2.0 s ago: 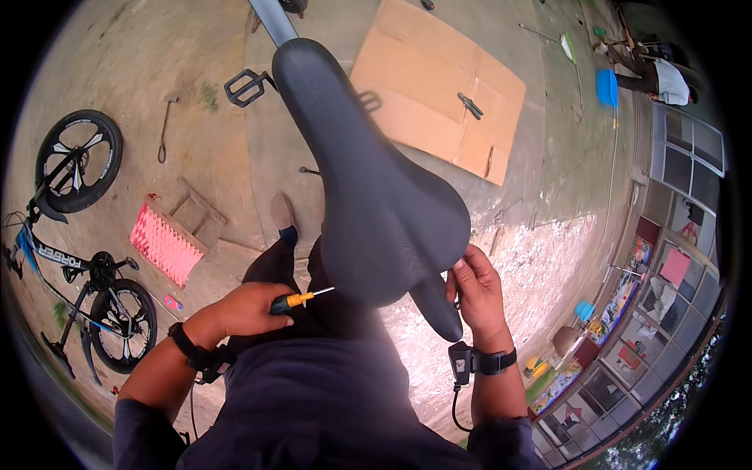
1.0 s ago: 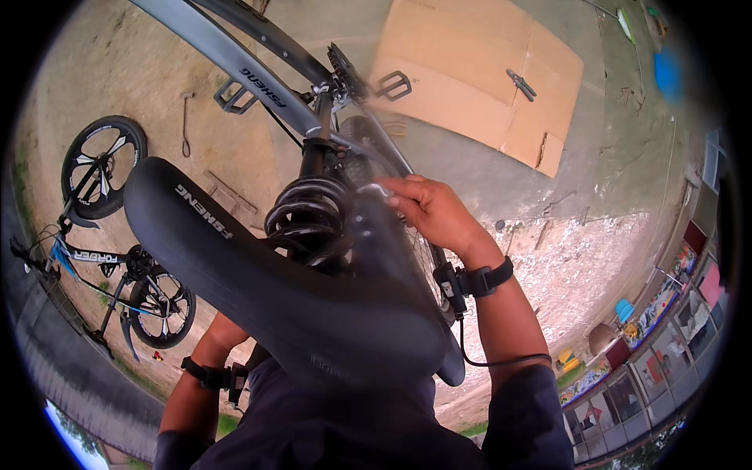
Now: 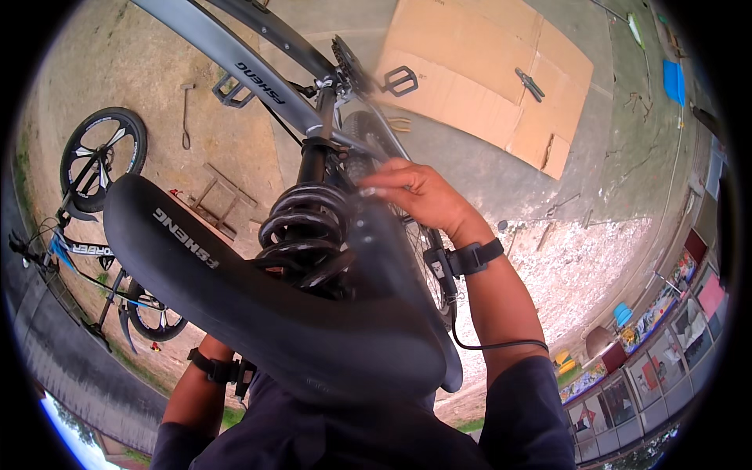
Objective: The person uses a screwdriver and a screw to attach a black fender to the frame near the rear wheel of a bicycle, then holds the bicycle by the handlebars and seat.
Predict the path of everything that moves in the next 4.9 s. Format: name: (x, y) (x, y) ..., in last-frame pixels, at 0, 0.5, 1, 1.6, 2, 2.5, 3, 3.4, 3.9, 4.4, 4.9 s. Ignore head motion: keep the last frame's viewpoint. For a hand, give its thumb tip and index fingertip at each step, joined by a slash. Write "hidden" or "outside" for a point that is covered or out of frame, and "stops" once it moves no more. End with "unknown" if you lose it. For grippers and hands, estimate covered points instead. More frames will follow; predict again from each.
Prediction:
green and yellow screwdriver: hidden hidden (244, 267) (246, 265) (253, 260) (262, 250) (259, 249) (259, 250) (263, 248) (256, 265) (231, 303)
left hand: (279, 299)/(281, 284) (272, 293)/(275, 277) (240, 297)/(234, 268) (235, 276)/(246, 265) (239, 266)/(252, 261) (247, 253)/(263, 254) (248, 259)/(258, 252) (250, 267)/(259, 257) (256, 270)/(259, 252) (247, 285)/(255, 269) (228, 325)/(235, 313)
right hand: (381, 193)/(364, 184) (374, 201)/(356, 190) (334, 210)/(330, 204) (335, 207)/(334, 201) (339, 203)/(338, 197) (344, 202)/(345, 197) (346, 200)/(347, 195) (347, 199)/(349, 195) (347, 197)/(350, 194) (350, 197)/(353, 193) (392, 220)/(395, 214)

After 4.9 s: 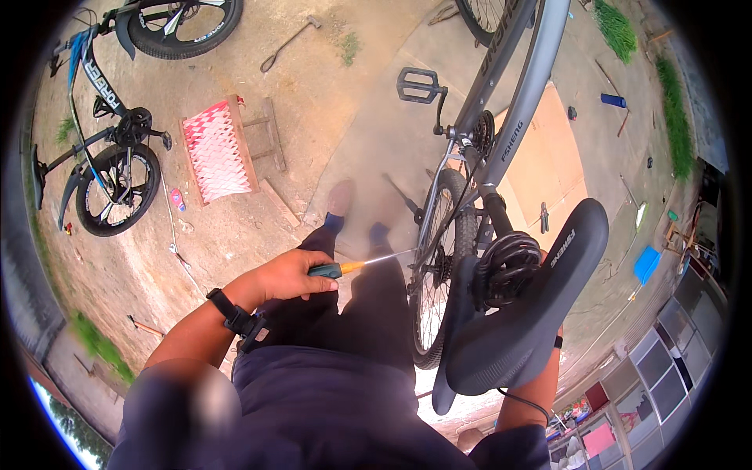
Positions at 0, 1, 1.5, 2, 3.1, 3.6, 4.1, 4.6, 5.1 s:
green and yellow screwdriver: (349, 267) outside outside outside (196, 412) (200, 408) stops
small metal socket wrench: hidden outside outside hidden (200, 409) (205, 405) stops
black rear fender: (456, 323) (456, 323) (456, 323) (456, 323) (453, 326) (456, 319) (462, 338) (464, 337) (461, 325)
left hand: (336, 288)/(334, 277) outside outside outside (209, 420)/(205, 418) (212, 416)/(209, 415) stops
right hand: (531, 268)/(528, 265) outside outside outside (408, 438)/(431, 435) (427, 432)/(437, 423) (432, 457)/(433, 449) (430, 457)/(441, 443) (420, 438)/(434, 425)

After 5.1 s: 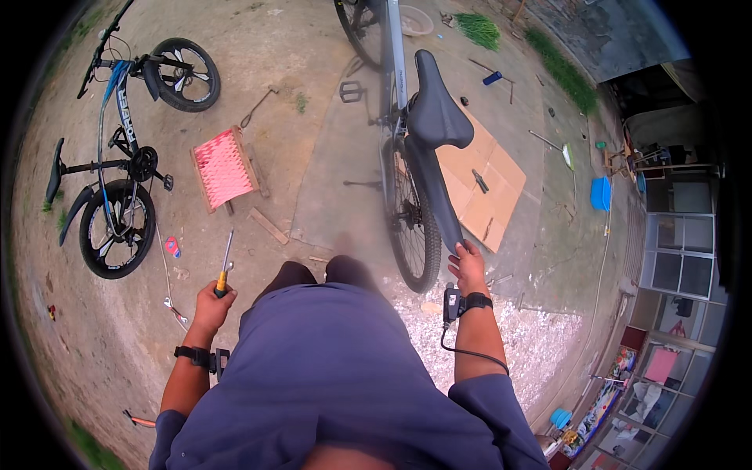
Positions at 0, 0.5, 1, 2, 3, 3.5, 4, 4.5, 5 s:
green and yellow screwdriver: (222, 278) (226, 281) (225, 305) (243, 345) (245, 339) (242, 325) (247, 306) (253, 257) (253, 257)
small metal socket wrench: (229, 269) (230, 267) (220, 277) (241, 291) (244, 281) (238, 270) (240, 264) (241, 260) (242, 257)
black rear fender: (436, 194) (437, 197) (425, 173) (428, 183) (427, 181) (425, 180) (431, 184) stops
left hand: (235, 293)/(231, 295) (234, 293)/(230, 294) (228, 299)/(225, 302) (248, 306)/(245, 308) (251, 296)/(248, 297) (246, 290)/(242, 292) (231, 286)/(225, 285) (202, 302)/(186, 294) (185, 282)/(171, 270)
right hand: (457, 243)/(463, 241) (455, 242)/(465, 236) (420, 177)/(438, 163) (393, 146)/(416, 128) (394, 145)/(414, 131) (404, 145)/(422, 139) (421, 171)/(439, 159) (433, 200)/(455, 186) (460, 201)/(490, 188)

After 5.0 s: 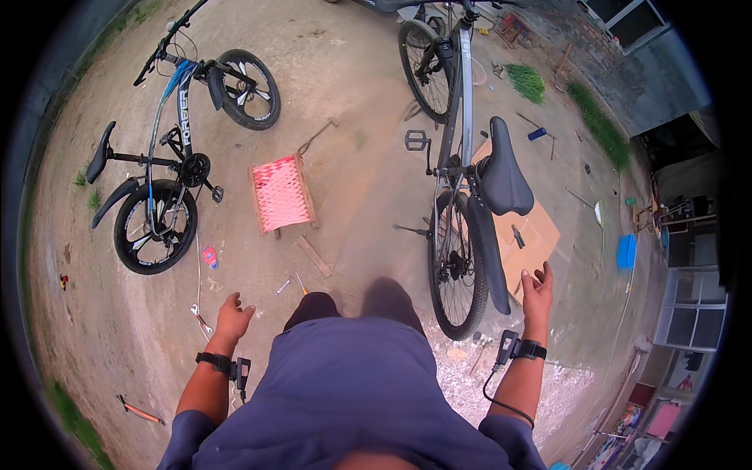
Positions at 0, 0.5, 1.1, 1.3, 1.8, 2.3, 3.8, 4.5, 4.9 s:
black rear fender: (489, 250) (489, 250) (489, 250) (489, 250) (491, 213) stops
gray mountain bicycle: (465, 159) (465, 159) (465, 147) (463, 141) (464, 120) stops
left hand: (253, 308)/(236, 293) (292, 233)/(271, 221) (374, 78)/(356, 66) (409, 15)/(403, 3) outside outside outside outside outside
right hand: (524, 272)/(546, 262) (530, 171)/(548, 157) (520, 131)/(531, 117) (516, 118)/(527, 110) (508, 98)/(520, 95) stops

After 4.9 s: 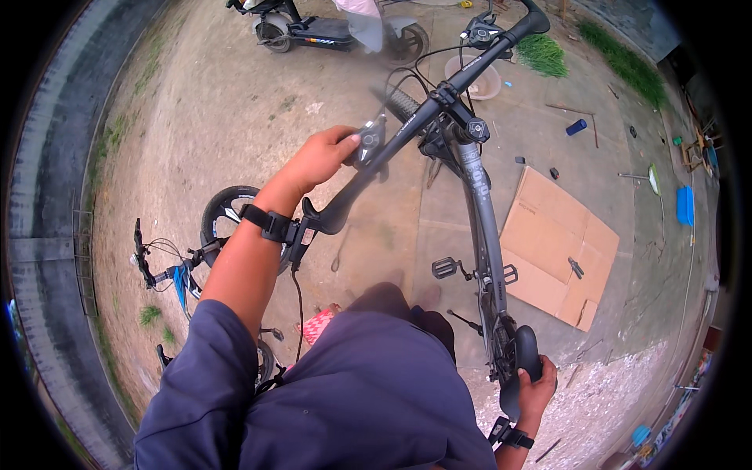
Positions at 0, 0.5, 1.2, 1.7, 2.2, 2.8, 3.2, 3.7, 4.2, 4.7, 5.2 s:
black rear fender: (510, 399) (509, 399) (509, 398) (508, 399) (529, 417) (537, 413) (538, 414) (541, 414) (540, 414) (537, 415) (529, 380)
gray mountain bicycle: (492, 282) (491, 281) (493, 283) (495, 289) (505, 279) (532, 291) (533, 298) (537, 300) (534, 300) (518, 293) (523, 274)
left hand: (358, 137)/(358, 138) (363, 144)/(361, 135) (375, 154)/(358, 124) (356, 168)/(352, 127) (346, 194)/(348, 166) (368, 217)/(367, 182) (380, 199)/(368, 186) (380, 201)/(369, 188) (377, 198)/(367, 185) (369, 200)/(360, 186) (391, 159)/(381, 149)
right hand: (523, 376)/(541, 358) (522, 375)/(541, 358) (522, 376)/(541, 358) (522, 378)/(541, 361) (525, 368)/(545, 353) (530, 368)/(550, 355) (532, 372)/(551, 358) (534, 374)/(554, 358) (530, 370)/(553, 356) (524, 370)/(546, 357) (544, 346)/(564, 333)

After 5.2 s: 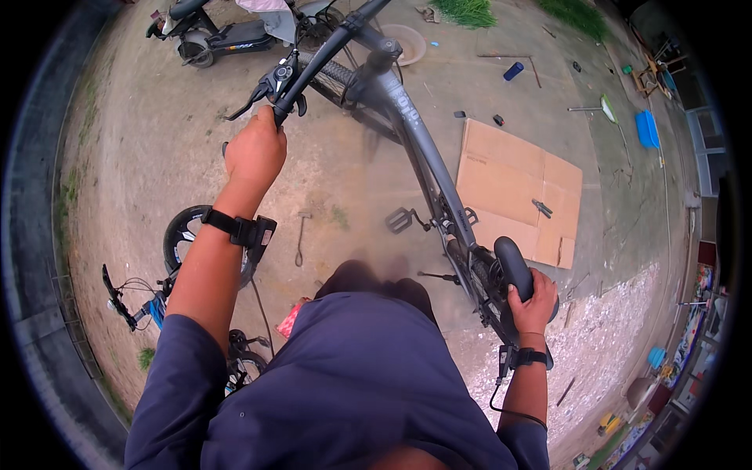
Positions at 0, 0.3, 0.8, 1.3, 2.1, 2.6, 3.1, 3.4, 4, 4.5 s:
black rear fender: (512, 329) (533, 282) (522, 279) (519, 281) (548, 297) (549, 297) (549, 296) (553, 297) (558, 304) (560, 303)
gray mountain bicycle: (454, 211) (461, 161) (449, 164) (451, 170) (463, 175) (464, 173) (464, 176) (467, 177) (472, 182) (473, 182)
left hand: (279, 129)/(267, 123) (286, 89)/(274, 82) (285, 87)/(273, 80) (287, 85)/(275, 75) (288, 95)/(283, 79) (296, 95)/(290, 80) stops
right hand: (512, 289)/(532, 270) (525, 252)/(544, 233) (520, 245)/(537, 226) (522, 245)/(538, 228) (504, 234)/(521, 221) (504, 234)/(522, 222) (507, 235)/(523, 222) (510, 236)/(525, 225) (513, 243)/(528, 230) (515, 243)/(530, 230)

